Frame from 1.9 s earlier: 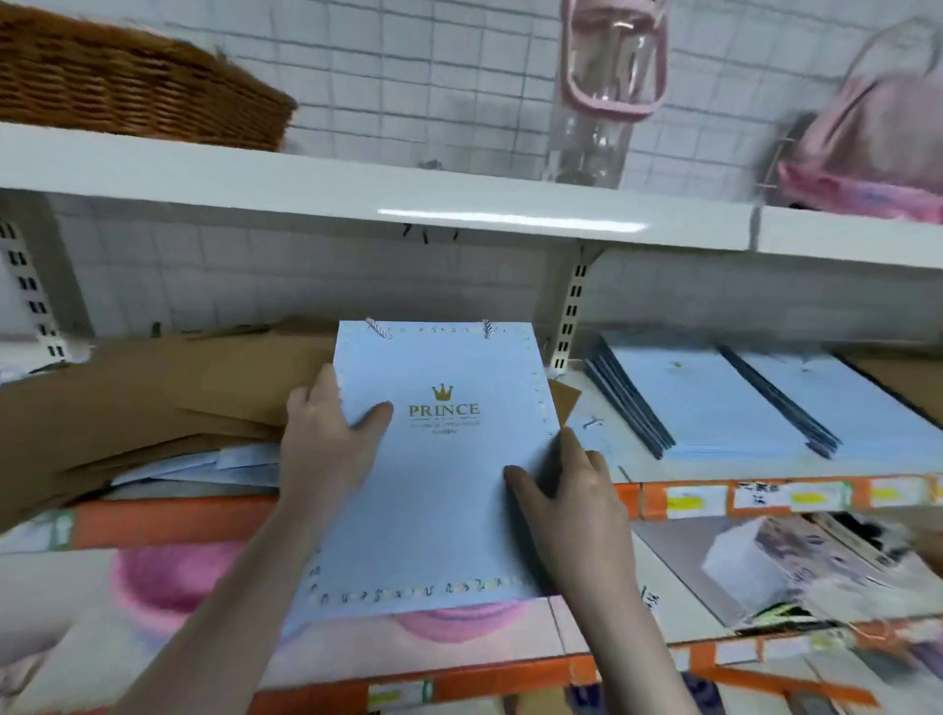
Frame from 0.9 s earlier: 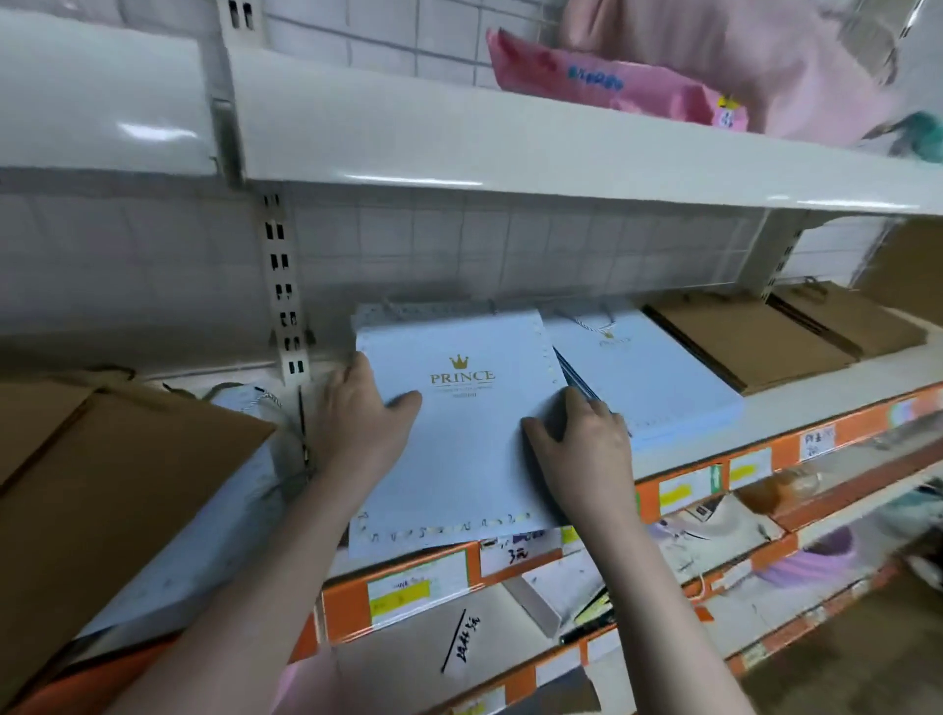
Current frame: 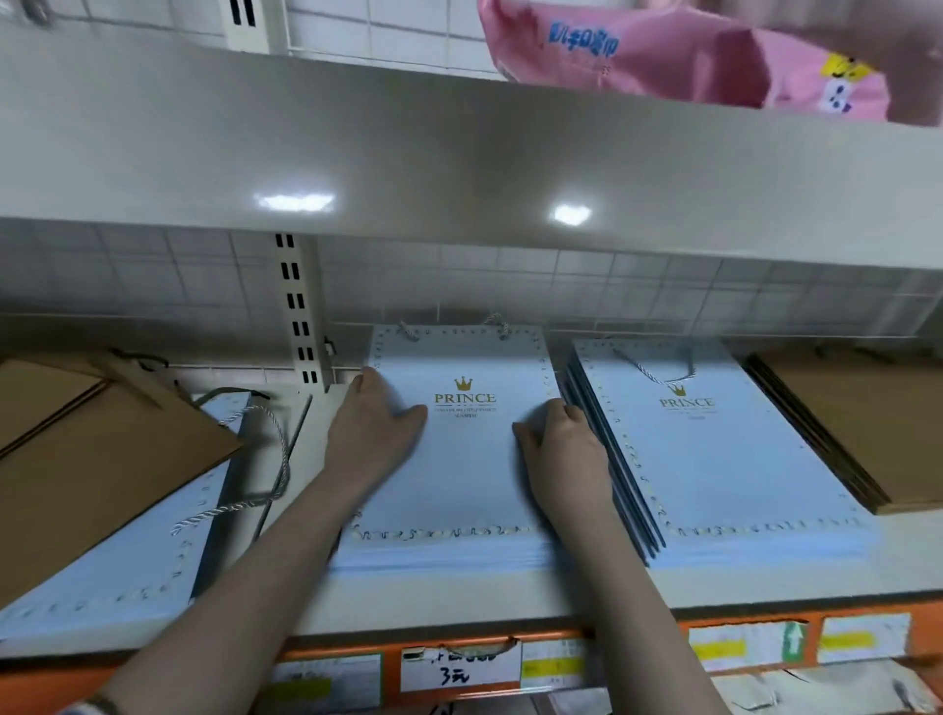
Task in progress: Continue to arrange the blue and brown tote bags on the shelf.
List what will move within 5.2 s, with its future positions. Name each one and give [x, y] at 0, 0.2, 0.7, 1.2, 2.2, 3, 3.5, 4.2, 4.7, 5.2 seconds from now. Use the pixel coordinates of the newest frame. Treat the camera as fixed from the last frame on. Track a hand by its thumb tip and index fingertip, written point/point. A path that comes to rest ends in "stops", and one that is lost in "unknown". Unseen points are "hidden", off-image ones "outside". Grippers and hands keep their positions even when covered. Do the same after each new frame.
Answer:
light blue PRINCE paper bag: [460, 431] [454, 430] [456, 422] [464, 403] stops
brown paper bag with tucked handle: [37, 395] [37, 395] [37, 395] [37, 395] [37, 395] outside outside outside outside outside
left hand: [418, 405]/[386, 398] [412, 402]/[384, 391] [407, 390]/[363, 368] [236, 559]/[148, 536] outside outside outside outside outside outside
right hand: [520, 418]/[547, 413] [516, 420]/[543, 417] [515, 416]/[560, 381] [434, 540]/[466, 498] outside outside outside outside outside outside

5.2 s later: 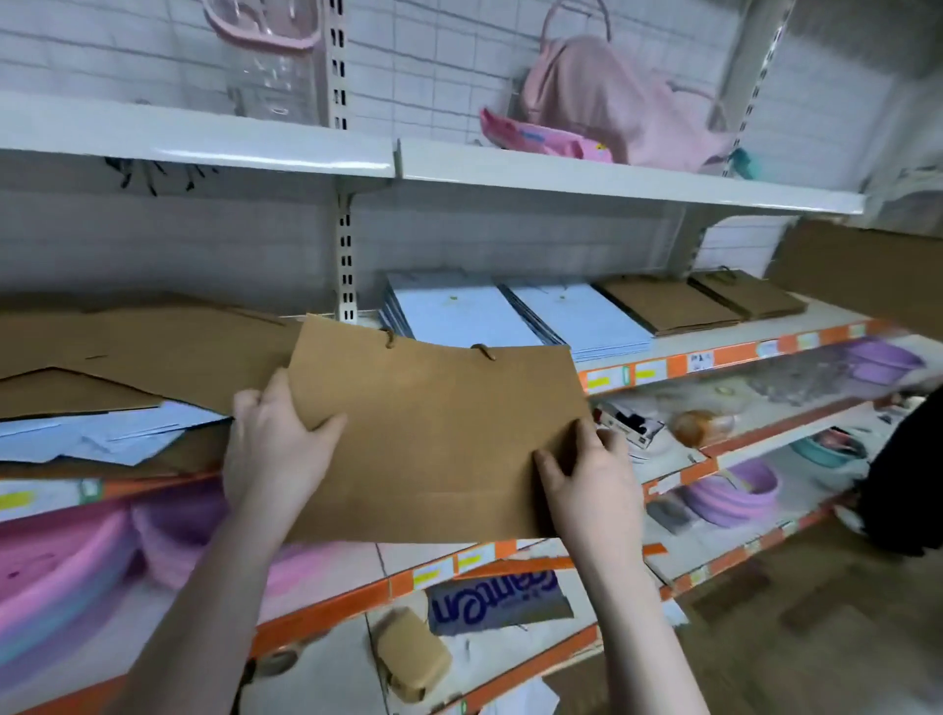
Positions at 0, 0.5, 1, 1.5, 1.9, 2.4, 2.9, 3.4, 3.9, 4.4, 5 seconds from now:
brown paper bag with tucked handle: [435, 438] [661, 420] [710, 358] [693, 321] [679, 321] [658, 313] [656, 311] [651, 304] stops
left hand: [345, 413]/[292, 373] [600, 393]/[556, 359] [675, 328]/[638, 305] [674, 299]/[643, 285] [669, 311]/[642, 307] [651, 308]/[625, 305] [647, 299]/[618, 294] [679, 315]/[656, 305] [692, 336]/[671, 322] [682, 449]/[651, 450] [483, 529]/[434, 535]
right hand: [542, 444]/[573, 426] [771, 426]/[788, 418] [783, 357]/[794, 354] [754, 314]/[759, 310] [732, 304]/[727, 296] [707, 303]/[702, 298] [702, 295]/[700, 293] [712, 314]/[706, 300] [719, 332]/[709, 315] [699, 393]/[672, 362] [518, 421]/[498, 386]

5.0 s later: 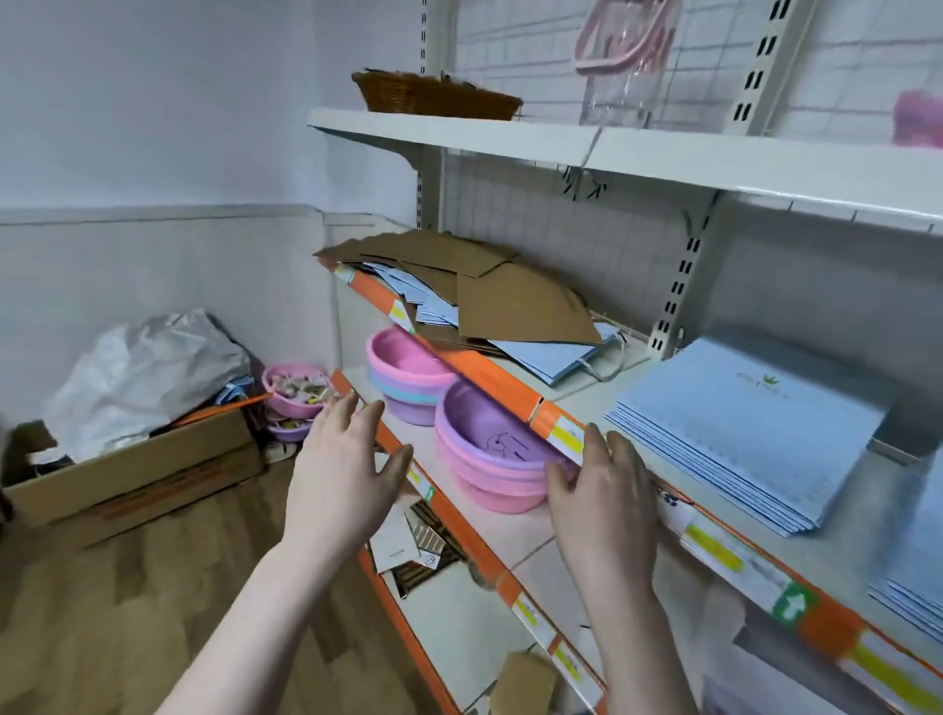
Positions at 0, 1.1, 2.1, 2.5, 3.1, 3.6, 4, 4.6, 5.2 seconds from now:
brown paper bag with cord handle: [435, 251] [435, 251] [439, 252] [435, 245] [441, 268] [519, 362] [647, 495] outside outside
left hand: [402, 455]/[374, 410] [400, 247]/[394, 234] [402, 237]/[392, 214] [390, 226]/[383, 202] [394, 235]/[391, 221] [455, 306]/[453, 281] [571, 386]/[570, 329] outside/[935, 421] outside
right hand: [555, 463]/[592, 429] [456, 255]/[480, 255] [454, 252]/[493, 252] [460, 244]/[497, 247] [456, 254]/[492, 257] [538, 371]/[585, 395] [701, 594]/[820, 680] outside unknown

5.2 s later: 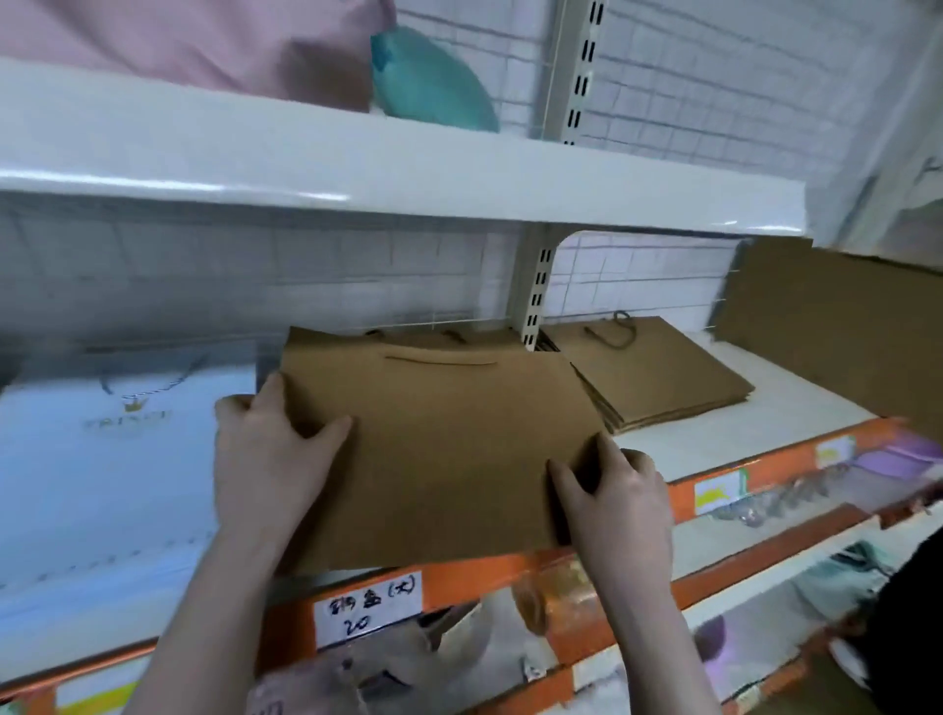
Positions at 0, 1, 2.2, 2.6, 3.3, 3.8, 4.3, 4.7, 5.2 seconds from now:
brown paper bag with cord handle: [439, 450] [678, 369] [650, 364] [639, 362] stops
left hand: [350, 416]/[283, 369] [629, 347]/[580, 325] [611, 360]/[575, 349] [637, 392]/[602, 377] [576, 671]/outside unknown
right hand: [556, 453]/[595, 436] [744, 365]/[759, 351] [694, 357]/[700, 344] [695, 374]/[694, 349] [621, 525]/[590, 461] outside outside unknown

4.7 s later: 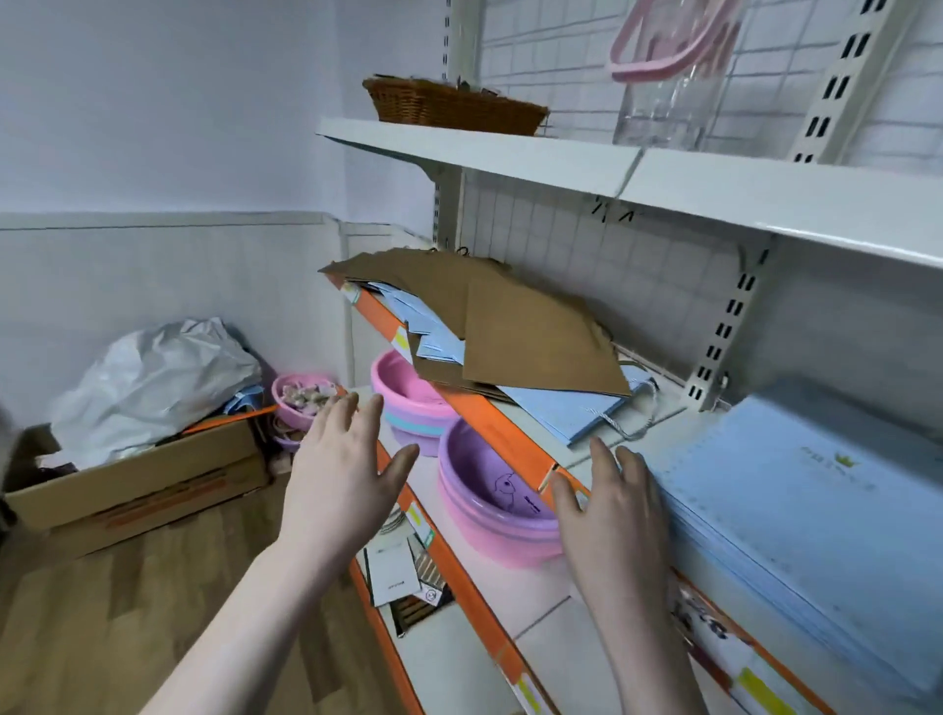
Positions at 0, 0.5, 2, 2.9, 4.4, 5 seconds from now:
brown paper bag with cord handle: [538, 339] [538, 339] [526, 350] [477, 331] outside hidden
left hand: [407, 451]/[373, 406] [435, 321]/[422, 308] [491, 300]/[472, 284] [412, 287]/[406, 265] outside unknown
right hand: [557, 484]/[594, 453] [505, 365]/[549, 362] [547, 359]/[584, 363] [490, 339]/[533, 340] unknown

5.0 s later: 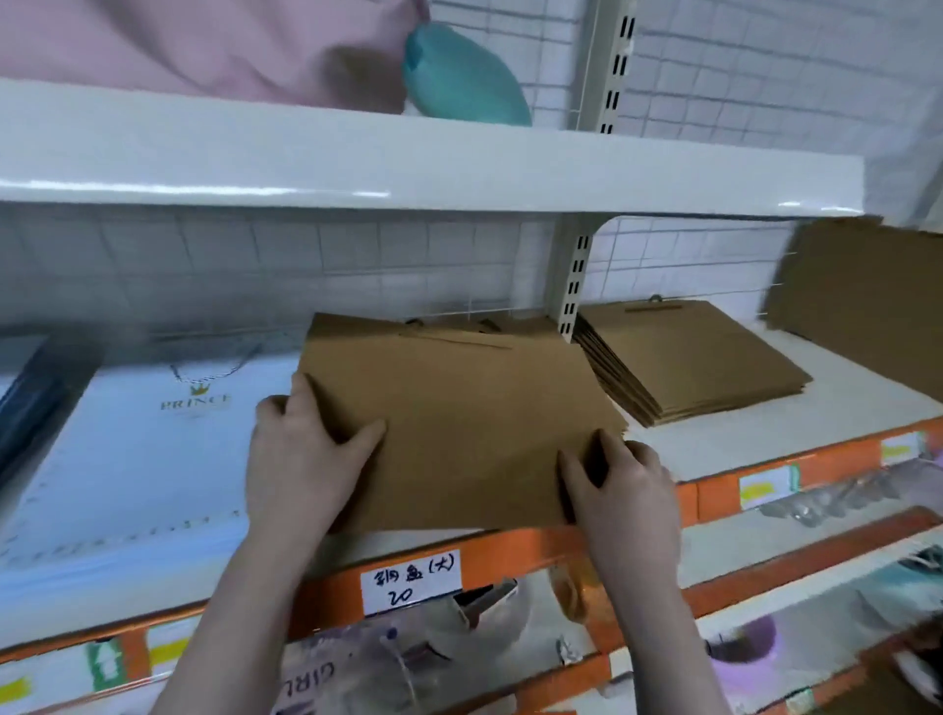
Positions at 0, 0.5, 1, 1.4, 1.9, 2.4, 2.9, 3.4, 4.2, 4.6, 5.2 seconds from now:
brown paper bag with cord handle: [457, 427] [453, 417] [449, 403] [449, 399] [449, 376] [449, 376] [449, 376] hidden hidden hidden hidden
left hand: [379, 419]/[306, 380] [427, 408]/[359, 391] [418, 389]/[363, 374] [420, 375]/[365, 359] [421, 415]/[356, 393] [267, 557]/[151, 553] unknown
right hand: [566, 450]/[591, 449] [577, 396]/[591, 377] [566, 385]/[580, 370] [561, 380]/[578, 362] [551, 402]/[560, 375] [434, 502]/[445, 456] outside outside outside outside outside

